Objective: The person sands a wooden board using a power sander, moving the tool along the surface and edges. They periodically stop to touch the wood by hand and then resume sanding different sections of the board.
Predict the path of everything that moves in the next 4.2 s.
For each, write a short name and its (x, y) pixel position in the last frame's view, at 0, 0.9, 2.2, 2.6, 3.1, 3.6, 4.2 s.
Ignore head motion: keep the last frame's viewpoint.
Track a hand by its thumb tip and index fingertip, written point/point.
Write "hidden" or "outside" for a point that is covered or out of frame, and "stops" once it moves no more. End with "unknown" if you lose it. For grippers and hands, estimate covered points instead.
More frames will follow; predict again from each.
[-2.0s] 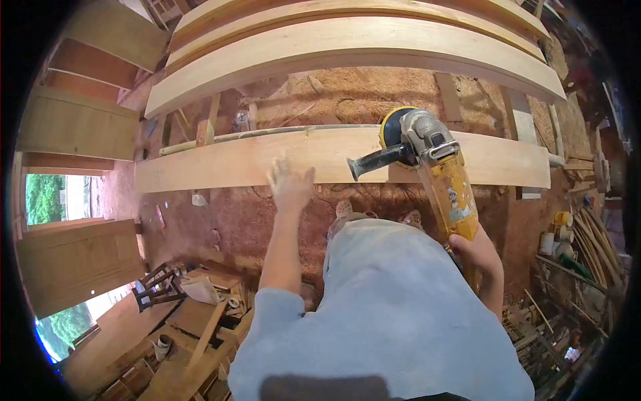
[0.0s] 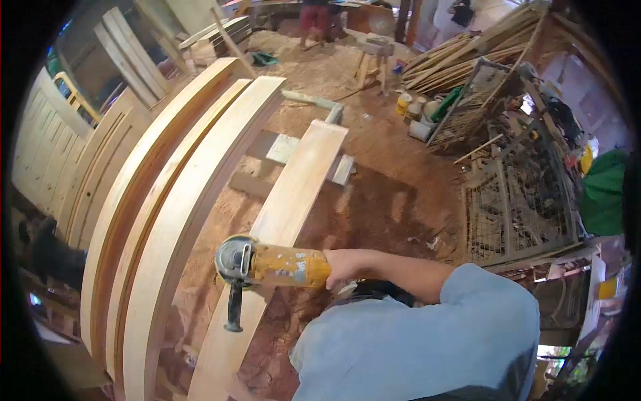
yellow power sander: (272, 266) (252, 292) (261, 302) (259, 303) (257, 304) (242, 312) (239, 310)
long flat wooden board: (272, 236) (254, 262) stops
left hand: (231, 371)/(221, 371) (245, 323)/(239, 321) (246, 335)/(243, 333) (247, 335)/(245, 334) (247, 334)/(244, 334) (244, 337)/(245, 338) (242, 334)/(240, 337)
right hand: (331, 284)/(316, 270) (314, 284)/(293, 270) (375, 287)/(378, 275) (377, 287)/(382, 275) (376, 287)/(381, 276) (352, 279)/(358, 278) (370, 288)/(373, 290)

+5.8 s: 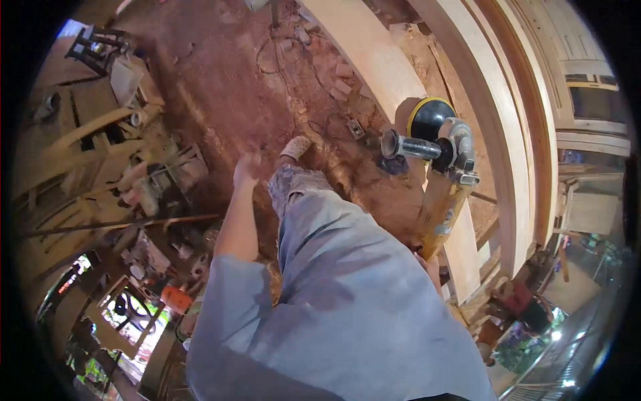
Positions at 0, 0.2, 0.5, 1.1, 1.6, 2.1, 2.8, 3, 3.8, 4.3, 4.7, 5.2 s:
yellow power sander: (446, 185) (451, 186) (451, 186) (440, 191) (424, 181) (424, 191) (443, 273) (449, 276) (420, 176) (382, 97) (413, 166) (436, 273)
left hand: (263, 156)/(257, 152) (275, 235)/(271, 235) (284, 235)/(278, 233) (374, 86)/(364, 73) (423, 138)/(420, 129) (410, 151)/(409, 144) (447, 244)/(445, 237) (449, 244)/(442, 227) (378, 122)/(378, 117) (326, 51)/(323, 54) (382, 98)/(371, 98) (452, 224)/(448, 216)
right hand: (409, 252)/(413, 243) (421, 252)/(423, 245) (432, 259)/(430, 253) (424, 242)/(406, 234) (407, 233)/(392, 231) (415, 253)/(400, 254) (417, 315)/(398, 309) (421, 317)/(400, 312) (425, 241)/(405, 242) (406, 163)/(383, 177) (406, 228)/(392, 228) (401, 307)/(385, 303)

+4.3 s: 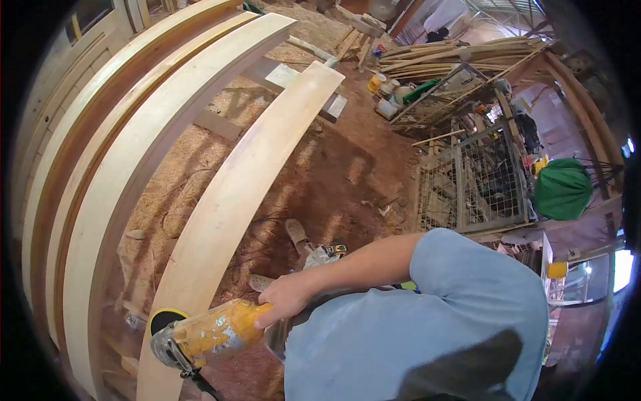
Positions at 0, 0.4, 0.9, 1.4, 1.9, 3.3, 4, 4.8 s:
yellow power sander: (208, 335) (242, 277) (330, 167) (365, 102) (340, 98) (216, 297) (274, 175) (334, 161)
left hand: (208, 380)/(208, 376) (213, 341)/(217, 344) (269, 186)/(262, 193) (323, 79)/(308, 84) (295, 81)/(277, 93) (206, 360)/(207, 361) (237, 221)/(239, 234) (300, 188)/(286, 201)
right hand: (260, 326)/(273, 307) (307, 271)/(309, 261) (382, 201)/(381, 214) (394, 127)/(389, 146) (369, 125)/(368, 146) (273, 272)/(276, 260) (347, 165)/(344, 174) (394, 176)/(393, 190)

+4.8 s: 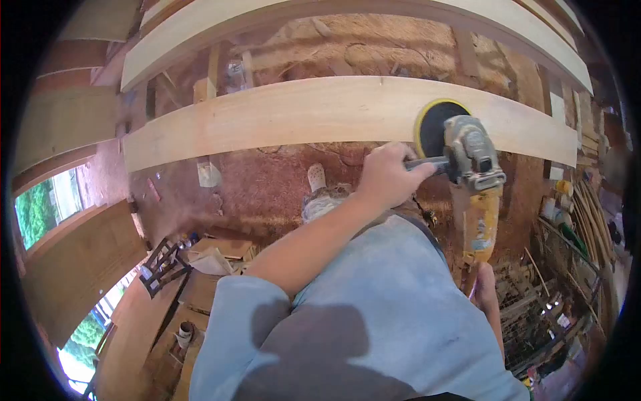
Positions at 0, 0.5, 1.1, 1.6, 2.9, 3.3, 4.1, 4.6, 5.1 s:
yellow power sander: (476, 190) (335, 185) (229, 182) (365, 181) (363, 185) (249, 181) (232, 172) (363, 168) (361, 150)
left hand: (433, 171)/(412, 161) (260, 184)/(254, 179) (177, 192)/(179, 201) (281, 169)/(277, 172) (284, 194)/(281, 186) (207, 209)/(201, 205) (194, 201)/(190, 198) (281, 183)/(281, 175) (281, 151)/(285, 144)
right hand: (484, 260)/(469, 262) (380, 253)/(380, 245) (258, 225)/(290, 219) (390, 254)/(389, 245) (398, 260)/(394, 250) (291, 232)/(307, 223) (270, 218)/(290, 209) (407, 247)/(405, 231) (401, 227)/(400, 211)

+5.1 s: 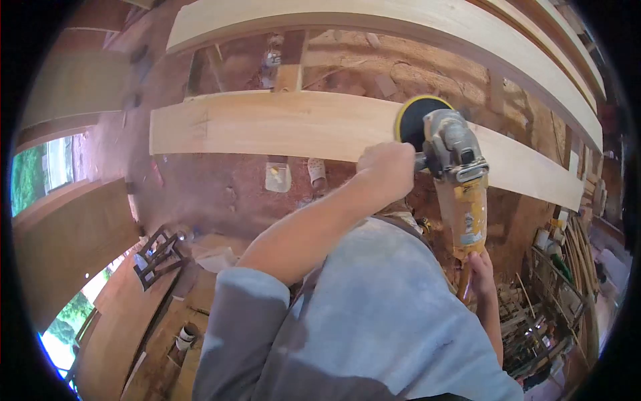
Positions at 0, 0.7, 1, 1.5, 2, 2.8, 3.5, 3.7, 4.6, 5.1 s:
yellow power sander: (461, 185) (263, 138) (237, 134) (271, 134) (273, 129) (338, 133) (291, 113) (251, 111) (278, 141) (262, 147)
long flat wooden board: (421, 135) (421, 135) (421, 135) (421, 135) (421, 135) (408, 118) (382, 72) (363, 66) (372, 94) (372, 94)
left hand: (399, 173)/(398, 165) (214, 167)/(210, 160) (196, 158)/(192, 152) (217, 149)/(212, 144) (229, 78)/(217, 69) (186, 61)/(179, 65) (151, 101)/(148, 108) (147, 108)/(145, 115) (146, 102)/(145, 109) (204, 141)/(203, 141)
right hand: (474, 250)/(466, 236) (300, 177)/(320, 152) (269, 167)/(299, 148) (287, 199)/(327, 166) (277, 204)/(304, 169) (313, 217)/(327, 191) (293, 211)/(299, 179) (265, 194)/(272, 166) (289, 220)/(299, 199) (258, 228)/(286, 193)

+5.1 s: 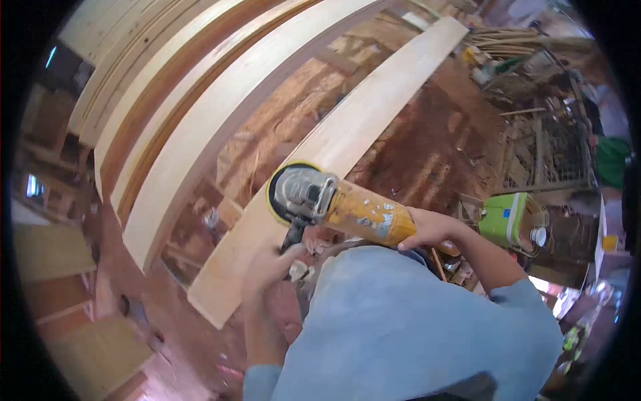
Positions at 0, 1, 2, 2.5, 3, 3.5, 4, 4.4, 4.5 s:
yellow power sander: (346, 208) (349, 189) (279, 239) (308, 214) (357, 167) (309, 228) (380, 139) (439, 80) (446, 74)
left hand: (295, 252)/(288, 259) (311, 215)/(300, 213) (258, 271)/(251, 270) (275, 245)/(268, 242) (322, 190)/(311, 190) (278, 257)/(276, 249) (339, 140)/(335, 138) (404, 61)/(397, 58) (414, 53)/(407, 50)
right hand: (403, 249)/(388, 217) (403, 206)/(400, 190) (333, 238)/(336, 212) (365, 226)/(360, 206) (408, 189)/(403, 182) (360, 240)/(362, 222) (421, 166)/(420, 162) (459, 93)/(451, 102) (465, 83)/(456, 94)

